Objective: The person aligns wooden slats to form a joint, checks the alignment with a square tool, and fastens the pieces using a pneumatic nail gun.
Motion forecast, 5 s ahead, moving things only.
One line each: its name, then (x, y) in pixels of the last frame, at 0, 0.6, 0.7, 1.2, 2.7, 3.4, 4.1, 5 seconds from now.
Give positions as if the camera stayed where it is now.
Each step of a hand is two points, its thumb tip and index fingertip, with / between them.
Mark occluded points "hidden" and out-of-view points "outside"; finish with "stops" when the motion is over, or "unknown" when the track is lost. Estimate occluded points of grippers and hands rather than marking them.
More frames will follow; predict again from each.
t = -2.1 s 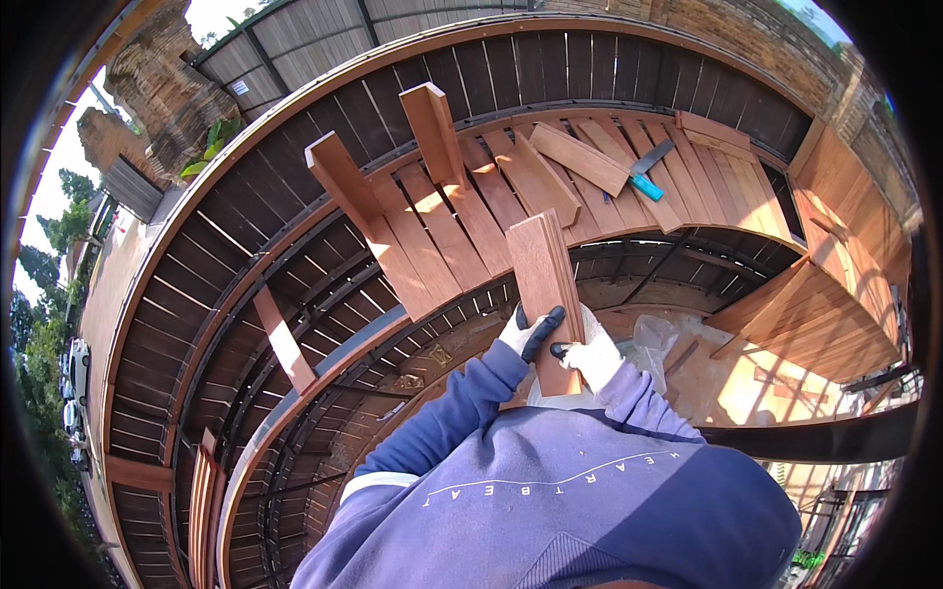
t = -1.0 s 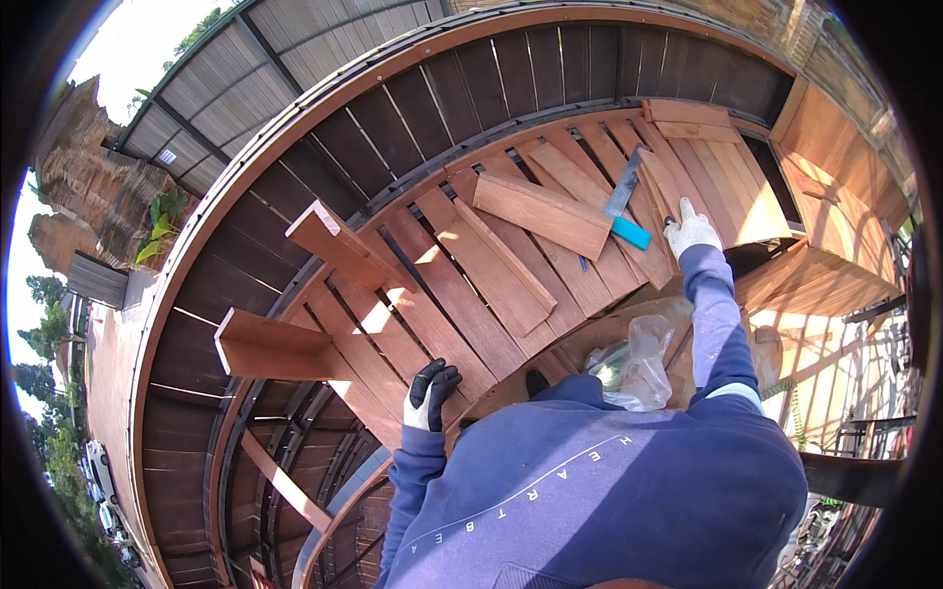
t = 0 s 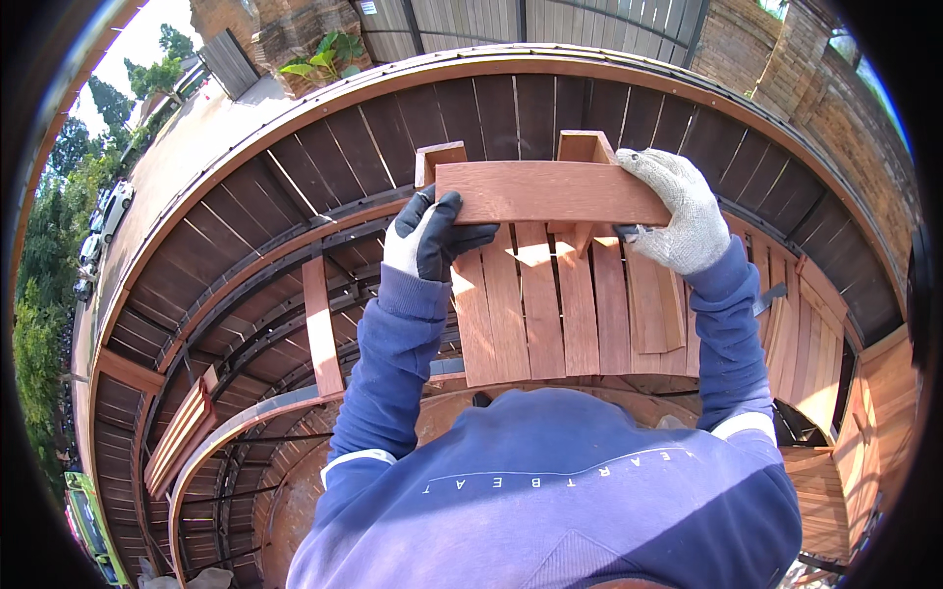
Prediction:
flat wooden slat: (548, 193) (511, 133) (513, 136) (515, 145) (516, 115) (477, 263) (477, 270) (526, 206)
left hand: (450, 196)/(454, 180) (403, 128)/(415, 126) (403, 133)/(417, 130) (418, 143)/(423, 137) (409, 133)/(399, 120) (465, 348)/(440, 328) (467, 315)/(452, 265) (453, 191)/(430, 132)
right hand: (636, 229)/(631, 158) (595, 148)/(577, 104) (593, 154)/(576, 109) (592, 165)/(575, 120) (634, 133)/(640, 91) (496, 275)/(519, 224) (487, 268)/(479, 247) (557, 207)/(540, 183)

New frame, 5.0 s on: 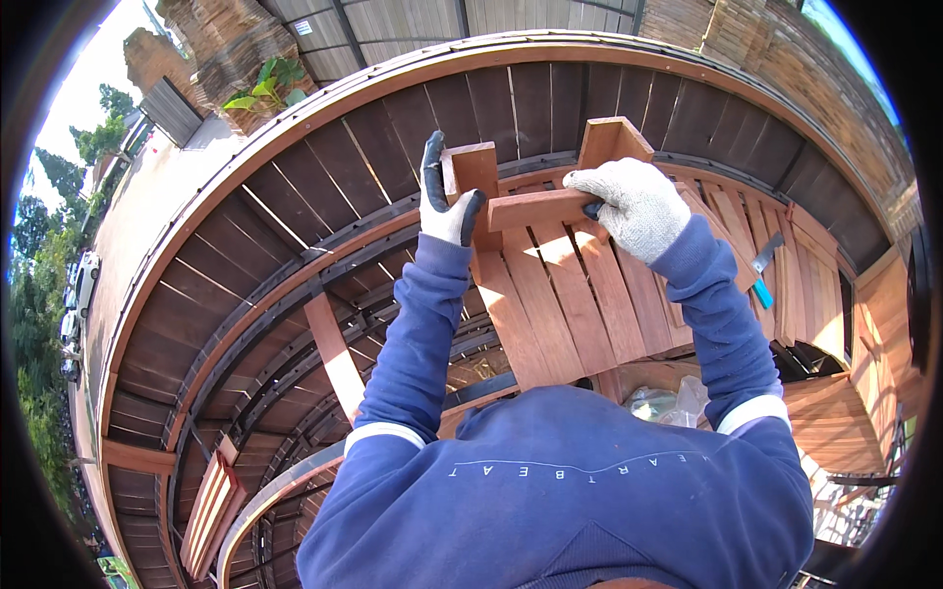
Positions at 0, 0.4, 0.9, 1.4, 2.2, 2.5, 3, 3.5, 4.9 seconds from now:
flat wooden slat: (567, 205) (555, 167) (542, 162) (530, 165) (534, 162) (535, 159) (534, 155) (554, 152) (541, 153)
L-shaped wooden corner piece: (474, 184) (478, 210) (472, 209) (474, 217) (469, 226) stops
left hand: (475, 199)/(440, 137) (475, 209)/(445, 141) (476, 186)/(443, 141) (468, 177)/(438, 141) (473, 177)/(467, 152) (472, 175)/(469, 154) (467, 172)/(467, 151) stops
right hand: (599, 201)/(578, 179) (575, 164)/(555, 142) (553, 155)/(533, 138) (546, 158)/(524, 143) (543, 154)/(521, 139) (542, 156)/(523, 138) (544, 154)/(528, 133) (628, 143)/(608, 99) (623, 133)/(600, 121)

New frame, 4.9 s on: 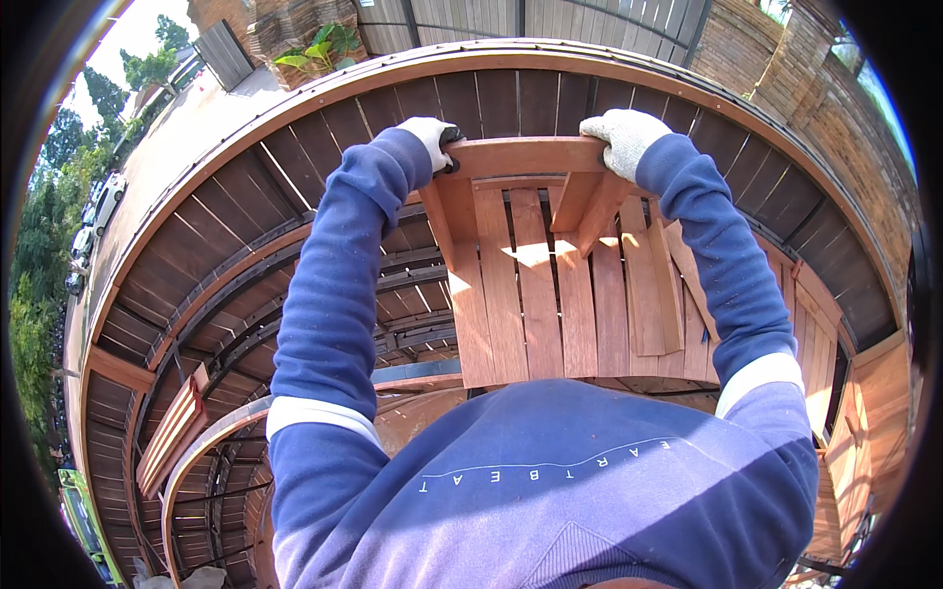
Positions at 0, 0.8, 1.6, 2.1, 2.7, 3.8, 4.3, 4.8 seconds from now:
L-shaped wooden corner piece: (588, 206) (588, 206) (588, 206) (588, 206) (587, 197) (639, 244) stops
left hand: (448, 162)/(453, 144) (438, 161)/(447, 139) (437, 159)/(445, 142) (444, 159)/(451, 142) (443, 163)/(450, 141) (444, 163)/(448, 135) (451, 165)/(452, 138) (446, 139)/(446, 132)
right hand: (611, 148)/(592, 134) (608, 148)/(588, 131) (608, 148)/(589, 131) (611, 154)/(590, 130) (613, 164)/(605, 122) (699, 237)/(712, 223) (499, 170)/(494, 126) (491, 157)/(478, 131)

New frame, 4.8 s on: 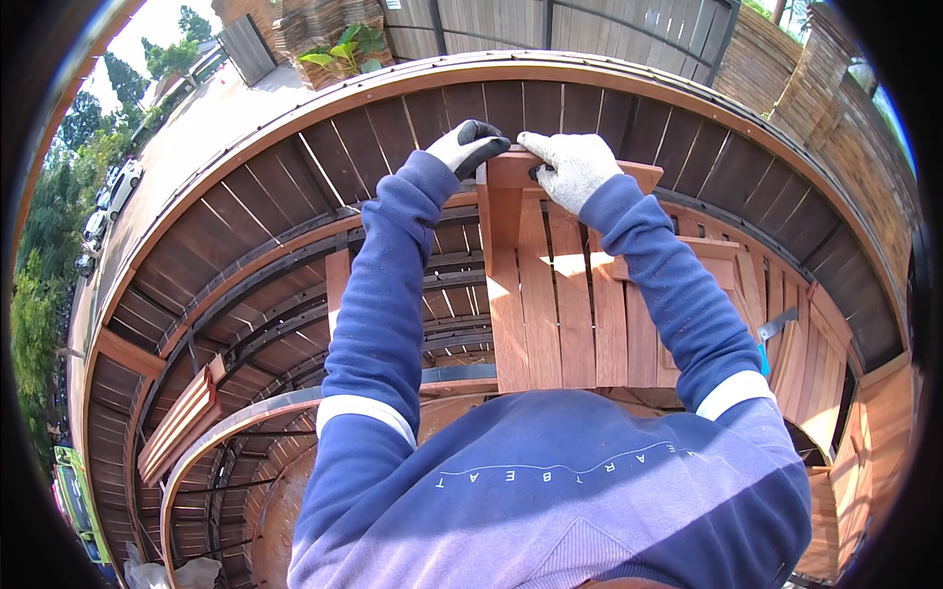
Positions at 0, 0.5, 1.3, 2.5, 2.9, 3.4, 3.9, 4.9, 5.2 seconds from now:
flat wooden slat: (567, 171) (566, 175) (580, 323) (585, 320) (594, 315) (618, 309) (614, 315) (604, 320) (605, 321)
L-shaped wooden corner piece: (501, 214) (501, 210) (520, 323) (523, 314) (526, 309) (527, 295) (529, 295) (523, 293) (527, 316)
left hand: (500, 146)/(497, 138) (503, 206)/(480, 157) (544, 291)/(541, 276) (512, 312)/(504, 294) (510, 310)/(505, 292) (524, 313)/(523, 276) (533, 317)/(525, 274) (523, 312)/(512, 270) (542, 336)/(532, 277)
right hand: (543, 167)/(531, 140) (547, 170)/(534, 139) (581, 314)/(588, 285) (593, 355)/(600, 314) (598, 352)/(609, 312) (617, 343)/(635, 305) (615, 349)/(629, 310) (608, 355)/(618, 317) (606, 357)/(618, 314)

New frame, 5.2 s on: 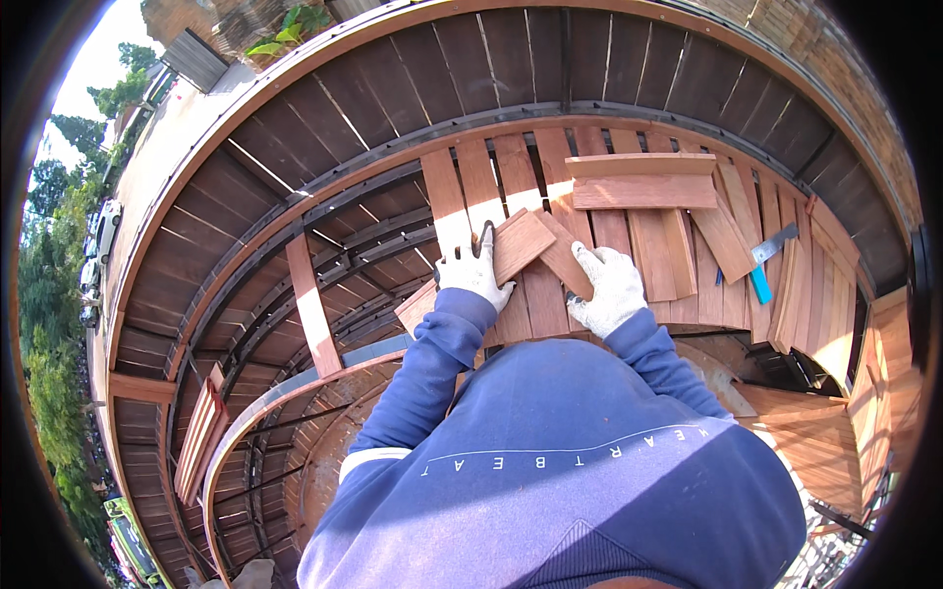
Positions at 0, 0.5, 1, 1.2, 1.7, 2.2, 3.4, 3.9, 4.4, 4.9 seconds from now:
flat wooden slat: (569, 258) (558, 277) (558, 277) (554, 281) (555, 283) (553, 281) (562, 298) (561, 299) (561, 307) (559, 287)
L-shaped wooden corner piece: (483, 265) (487, 271) (485, 284) (485, 284) (473, 291) (468, 281) (476, 263) (475, 262) (477, 263) (478, 206)
left hand: (505, 283)/(481, 223) (506, 292)/(483, 229) (521, 312)/(517, 289) (506, 314)/(510, 308) (483, 296)/(500, 297) (485, 282)/(489, 278) (490, 251)/(511, 243) (491, 255)/(511, 247) (498, 257)/(511, 249) (517, 202)/(516, 195)
right hand: (577, 297)/(582, 248) (561, 304)/(570, 250) (559, 308)/(568, 247) (558, 309)/(565, 249) (561, 311)/(563, 248) (557, 297)/(561, 245) (561, 279)/(552, 241) (557, 279)/(551, 243) (550, 263)/(548, 238) (565, 212)/(558, 203)

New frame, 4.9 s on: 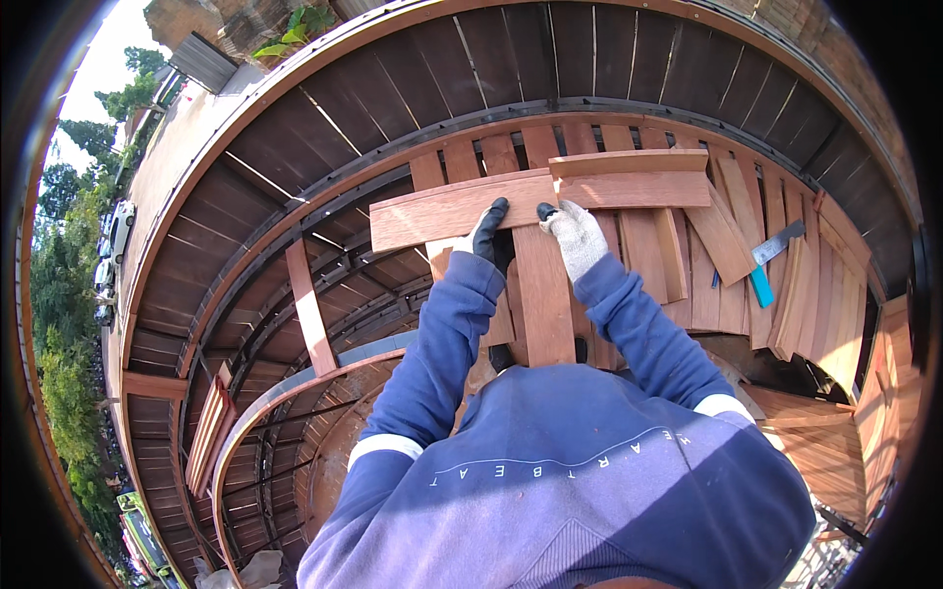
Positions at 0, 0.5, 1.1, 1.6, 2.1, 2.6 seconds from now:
flat wooden slat: (544, 290) (522, 295) (499, 259) (562, 314) (591, 416) (678, 443)
L-shaped wooden corner piece: (461, 211) (445, 194) (428, 159) (569, 197) (644, 348) (712, 408)
left hand: (500, 206)/(502, 198) (486, 207)/(494, 192) (473, 206)/(485, 183) (569, 260)/(586, 227) (621, 392)/(633, 377) (678, 438)/(693, 417)
right hand: (547, 215)/(542, 206) (522, 210)/(527, 203) (589, 351)/(611, 331) (536, 484)/(535, 484) (549, 510)/(545, 508) (563, 556)/(556, 552)

